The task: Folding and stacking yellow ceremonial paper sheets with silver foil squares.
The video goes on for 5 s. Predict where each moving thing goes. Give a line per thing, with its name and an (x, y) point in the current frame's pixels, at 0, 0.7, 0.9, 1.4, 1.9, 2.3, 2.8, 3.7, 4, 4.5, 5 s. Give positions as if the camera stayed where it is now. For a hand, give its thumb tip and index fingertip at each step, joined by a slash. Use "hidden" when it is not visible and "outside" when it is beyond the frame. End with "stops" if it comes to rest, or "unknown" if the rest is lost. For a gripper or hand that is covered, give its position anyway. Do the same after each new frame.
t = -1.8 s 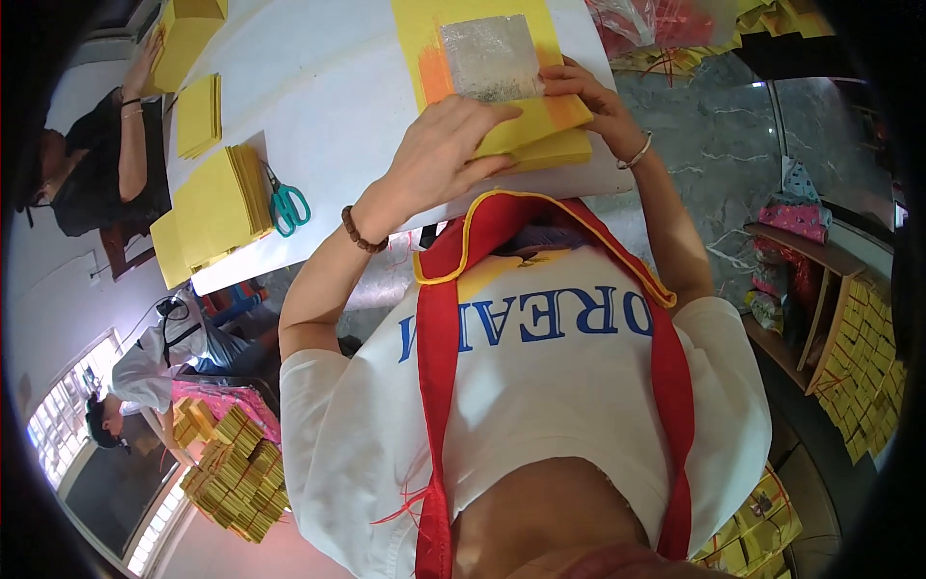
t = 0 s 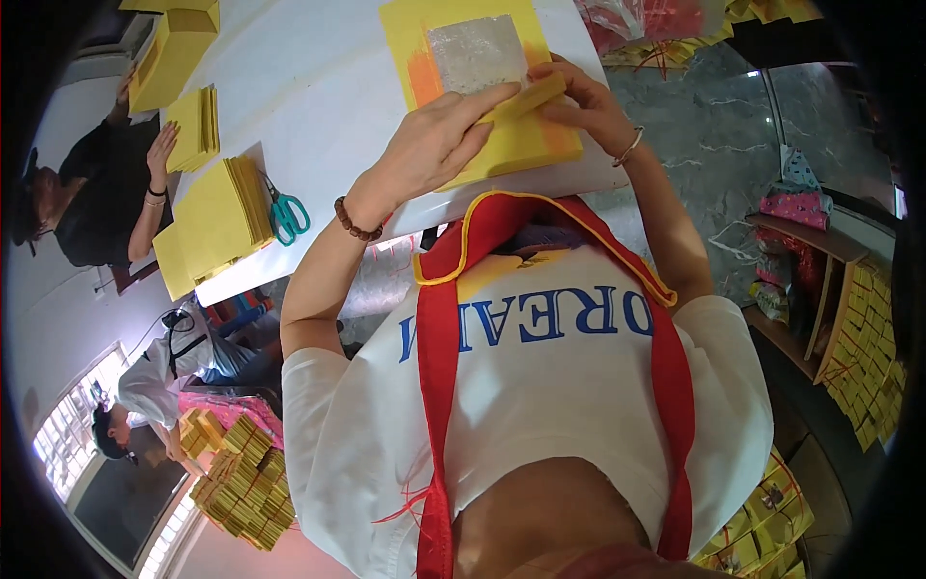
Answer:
yellow paper sheets with silver foil: (475, 61) (485, 116) (489, 94) (477, 79) (477, 76) (486, 81) (477, 74) (476, 74) (483, 75) (477, 55) (287, 15)
left hand: (497, 145)/(513, 99) (422, 171)/(452, 144) (425, 132)/(426, 120) (429, 87)/(425, 90) (427, 84)/(397, 53) (505, 110)/(493, 62) (487, 101)/(478, 56) (496, 124)/(489, 112) (495, 132)/(494, 117) (471, 98)/(477, 64) (295, 51)/(282, 32)
right hand: (558, 94)/(537, 74) (563, 144)/(545, 132) (555, 131)/(543, 113) (536, 83)/(539, 53) (533, 79)/(540, 55) (536, 84)/(543, 61) (525, 171)/(507, 126) (550, 151)/(533, 113) (563, 143)/(547, 108) (599, 114)/(583, 73) (571, 140)/(559, 107)

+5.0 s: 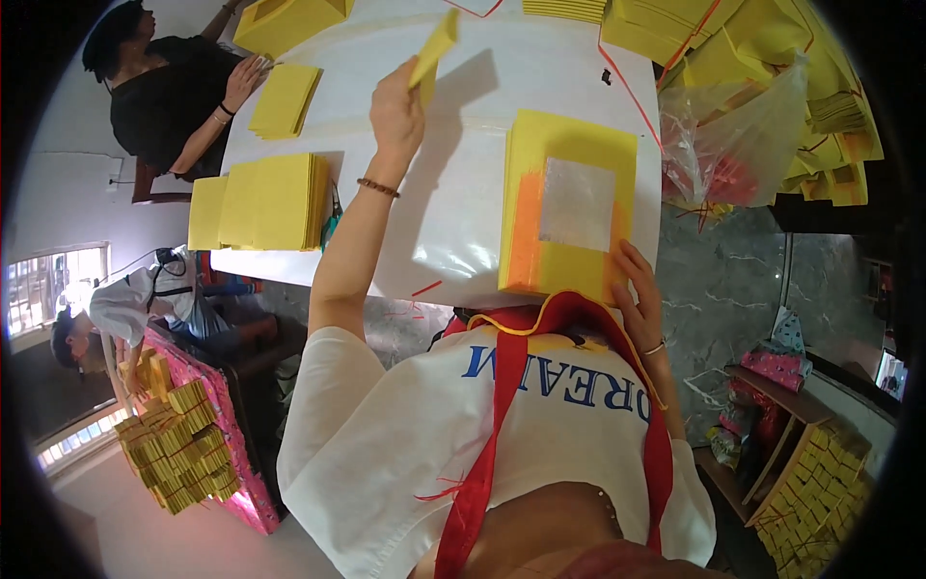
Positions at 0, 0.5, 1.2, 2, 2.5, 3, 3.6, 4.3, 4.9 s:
yellow paper sheets with silver foil: (434, 52) (461, 123) (464, 106) stops
yellow paper sheets with silver foil: (573, 203) (573, 203) (573, 203) (573, 203) (571, 201) (574, 196) (572, 192) (572, 244) (574, 213)
left hand: (423, 91)/(422, 66) (474, 154)/(472, 128) (478, 137)/(484, 113) (552, 270)/(570, 252) (553, 292)/(570, 264) (555, 268)/(554, 261) (556, 256)/(552, 254) (504, 256)/(537, 241) (530, 213)/(529, 192)
right hand: (617, 284)/(618, 254) (620, 285)/(619, 257) (616, 287)/(616, 257) (641, 249)/(614, 242) (643, 246)/(613, 240) (648, 245)/(611, 237) (635, 249)/(611, 238) (615, 271)/(616, 254) (614, 246)/(619, 216)

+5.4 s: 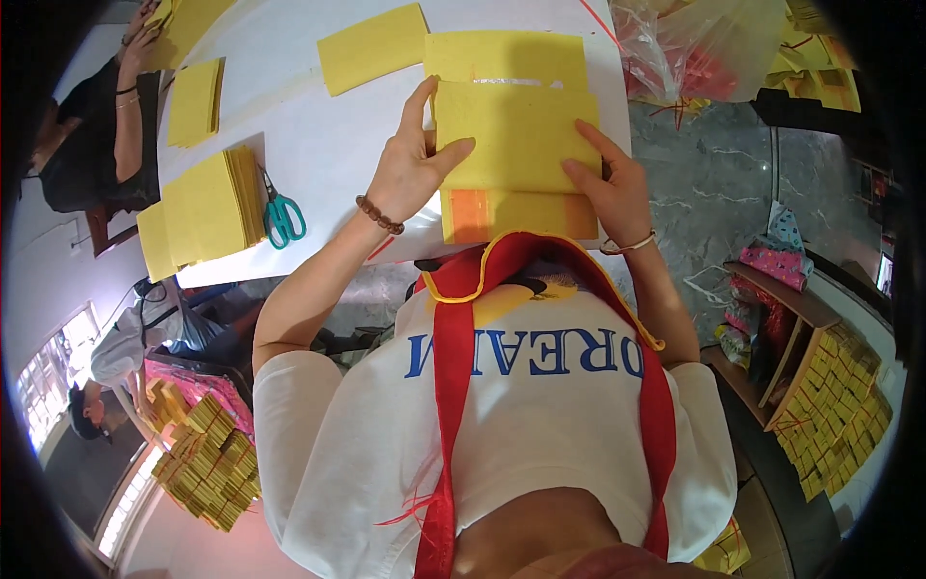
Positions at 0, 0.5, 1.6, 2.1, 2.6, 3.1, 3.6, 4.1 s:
yellow paper sheets with silver foil: (517, 138) (522, 138) (512, 138) (474, 57) (376, 45) (375, 46) (369, 52) (369, 52)
left hand: (466, 144)/(432, 89) (535, 164)/(552, 126) (518, 205)/(543, 163) (427, 109)/(451, 59) (386, 69)/(387, 41) (395, 78)/(385, 46) (476, 153)/(493, 127) (515, 218)/(523, 201)
right hand: (568, 166)/(578, 125) (568, 164)/(575, 126) (585, 214)/(569, 174) (662, 169)/(642, 128) (622, 178)/(615, 148) (616, 180)/(609, 149) (593, 163)/(575, 149) unknown

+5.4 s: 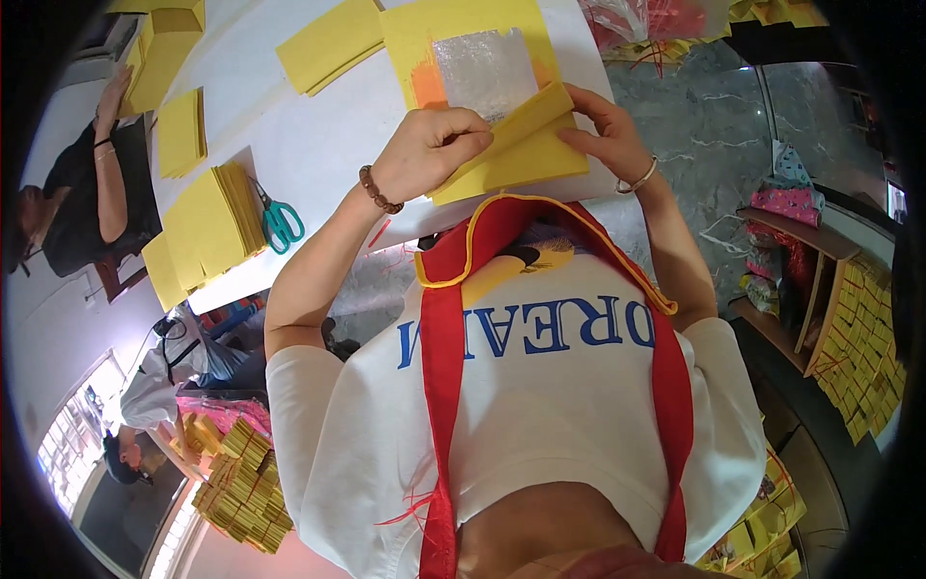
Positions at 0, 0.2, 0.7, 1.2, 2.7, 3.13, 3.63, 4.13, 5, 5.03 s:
yellow paper sheets with silver foil: (482, 75) (481, 75) (481, 75) (480, 74) (485, 105) (481, 105) (487, 104) (491, 101) outside (301, 3)
left hand: (482, 137)/(484, 141) (486, 141)/(488, 143) (484, 140)/(483, 143) (462, 167)/(461, 89) (440, 122)/(419, 84) (434, 115)/(399, 71) (513, 136)/(512, 88) (503, 142)/(505, 94) (331, 49)/outside (327, 48)/(324, 0)
right hand: (561, 136)/(550, 90) (561, 134)/(549, 88) (576, 130)/(557, 85) (560, 113)/(550, 98) (552, 120)/(551, 78) (550, 118)/(549, 80) (550, 120)/(548, 86) (534, 195)/(515, 152) (630, 102)/(610, 82) (628, 103)/(608, 83)

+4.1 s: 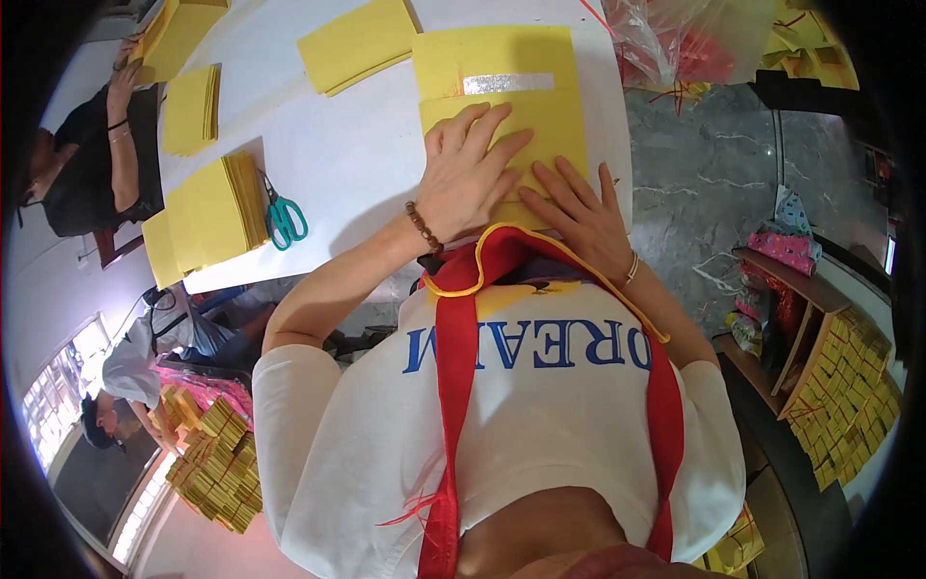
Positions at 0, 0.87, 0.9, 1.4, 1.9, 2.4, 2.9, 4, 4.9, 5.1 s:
yellow paper sheets with silver foil: (512, 145) (360, 5) (347, 8) (368, 42) (369, 37) (356, 45) stops
left hand: (516, 181)/(526, 134) (359, 62)/(366, 6) (354, 58)/(359, 9) (375, 67)/(387, 35) (377, 74)/(387, 36) (502, 201)/(525, 171) (512, 196)/(515, 183) (513, 214)/(544, 190) (507, 208)/(547, 183) (506, 216)/(550, 187)
right hand: (538, 234)/(526, 190) (646, 157)/(630, 131) (644, 157)/(628, 132) (624, 162)/(612, 140) (599, 163)/(593, 143) (588, 144)/(569, 140) (587, 140)/(566, 135) (602, 134)/(565, 137) (591, 156)/(569, 139) (566, 174)/(562, 140)

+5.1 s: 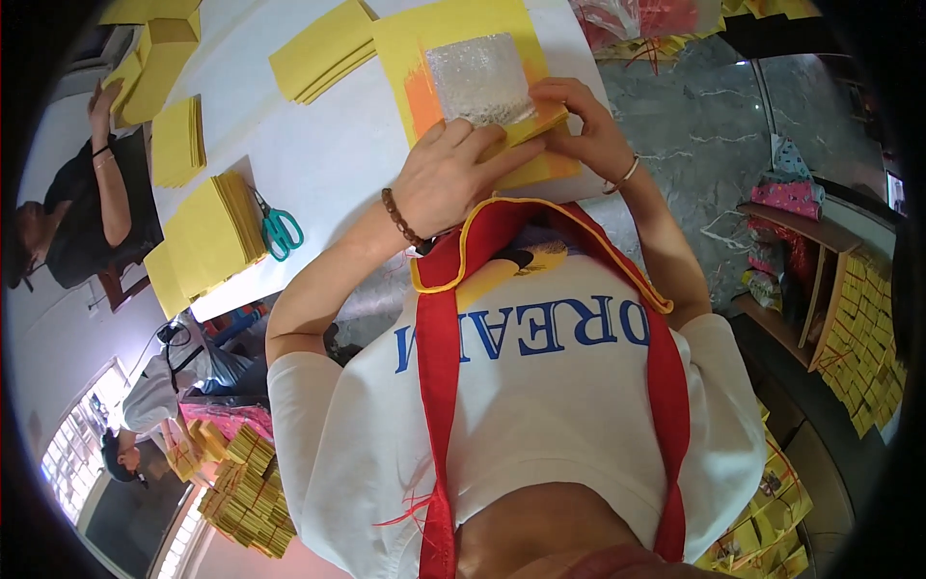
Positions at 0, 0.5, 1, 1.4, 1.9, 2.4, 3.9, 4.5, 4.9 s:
yellow paper sheets with silver foil: (475, 81) (480, 78) (498, 145) (497, 104) (487, 99) (491, 96) (456, 33) (336, 47) (334, 46)
left hand: (492, 179)/(530, 142) (419, 146)/(441, 101) (440, 199)/(455, 164) (437, 141)/(437, 136) (440, 121)/(418, 94) (508, 126)/(516, 90) (407, 84)/(413, 36) (350, 77)/(340, 50) (341, 78)/(333, 45)
right hand: (546, 132)/(535, 99) (550, 126)/(541, 105) (556, 178)/(543, 156) (551, 124)/(544, 103) (546, 110)/(545, 74) (542, 107)/(545, 73) (614, 106)/(601, 93) (593, 115)/(582, 104) (591, 113)/(582, 97)

